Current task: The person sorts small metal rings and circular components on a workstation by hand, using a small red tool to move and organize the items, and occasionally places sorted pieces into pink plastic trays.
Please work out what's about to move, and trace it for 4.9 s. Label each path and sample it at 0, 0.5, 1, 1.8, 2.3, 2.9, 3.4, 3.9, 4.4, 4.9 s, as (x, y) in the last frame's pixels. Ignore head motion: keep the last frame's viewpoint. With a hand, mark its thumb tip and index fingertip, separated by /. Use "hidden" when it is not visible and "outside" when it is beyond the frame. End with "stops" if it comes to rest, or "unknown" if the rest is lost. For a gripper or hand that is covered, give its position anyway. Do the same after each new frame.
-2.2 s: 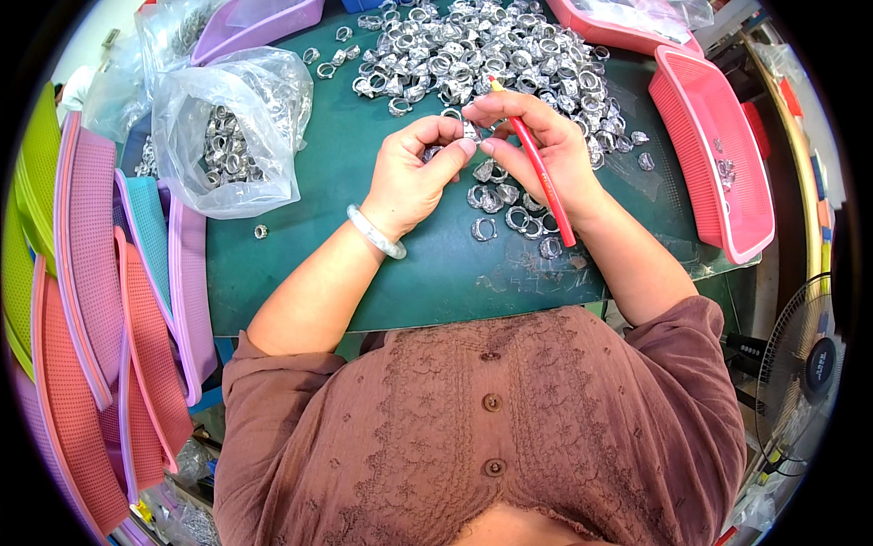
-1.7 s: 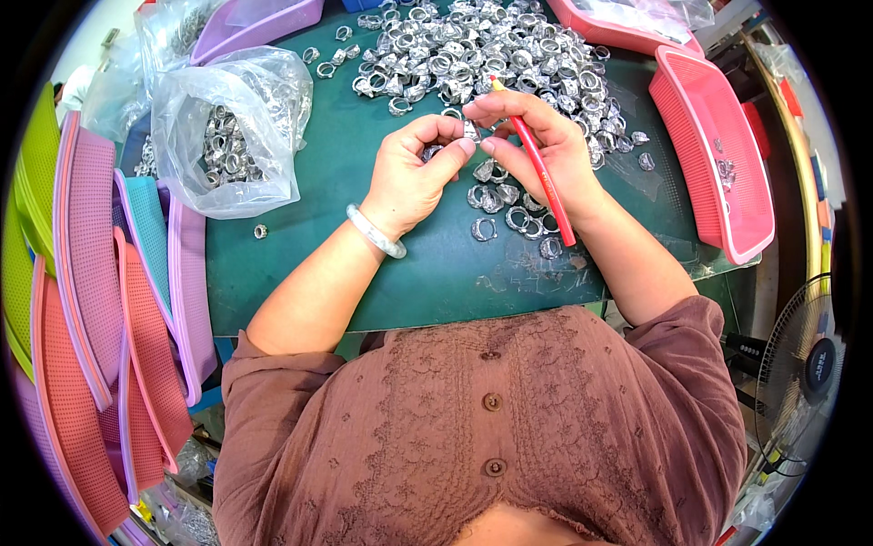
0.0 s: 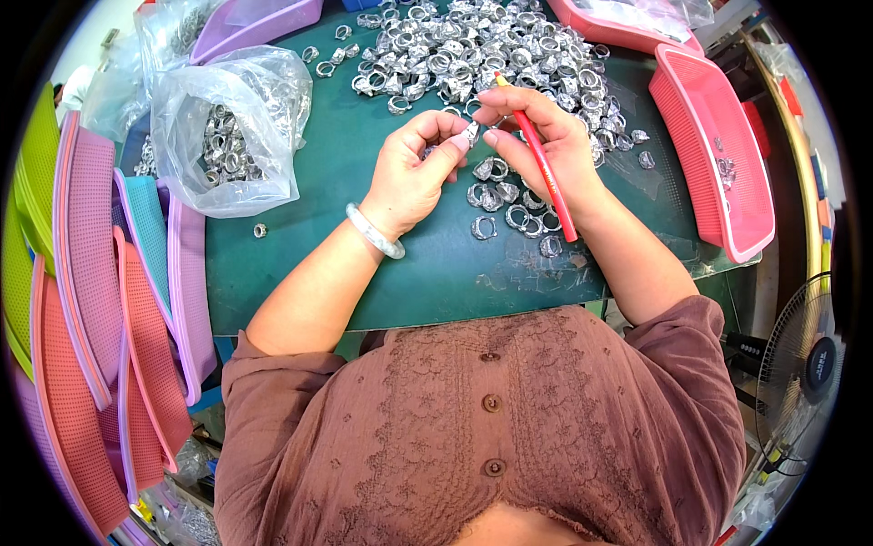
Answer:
red pencil: (540, 158) (539, 156) (539, 156) (533, 152) (537, 152) (546, 148) outside outside (464, 41) (515, 75)
silver metal ring: (471, 132) (474, 137) (468, 136) (469, 130) (471, 131) (481, 123) outside hidden hidden hidden
silver metal ring: (427, 152) (433, 161) (439, 171) (440, 168) (438, 174) (434, 176) (436, 172) (430, 163) (425, 153) (419, 144)
silver metal ring: hidden hidden hidden hidden hidden hidden hidden hidden (457, 23) (486, 74)
left hand: (463, 141)/(469, 133) (458, 135)/(471, 128) (448, 132)/(469, 127) (450, 123)/(461, 134) (455, 128)/(465, 144) (453, 134)/(465, 140) (455, 133)/(466, 140) (449, 133)/(460, 139) (456, 134)/(464, 139) (457, 130)/(445, 93)
right hand: (492, 138)/(483, 98) (491, 136)/(484, 99) (484, 138)/(479, 102) (482, 139)/(478, 100) (483, 128)/(475, 109) (490, 128)/(483, 100) outside outside (462, 31)/(456, 19) (490, 73)/(486, 54)

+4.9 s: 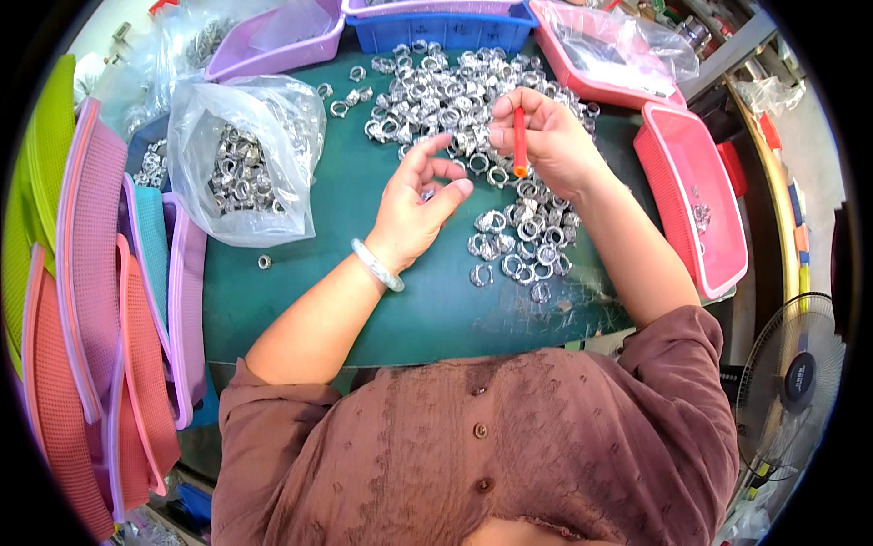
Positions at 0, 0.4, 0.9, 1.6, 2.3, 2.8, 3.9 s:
red pencil: (520, 136) (519, 186) (509, 203) stops
silver metal ring: (427, 194) hidden hidden (445, 226) (446, 226) hidden (436, 205)
silver metal ring: (494, 134) (477, 179) stops
left hand: (464, 184)/(453, 147) (476, 195)/(477, 182) (464, 182)/(473, 192) (463, 181)/(472, 193) (463, 182)/(472, 192) (464, 185)/(475, 184) (472, 196)/(475, 173)
right hand: (498, 133)/(496, 115) (490, 175)/(492, 156) (486, 195)/(484, 161) stops

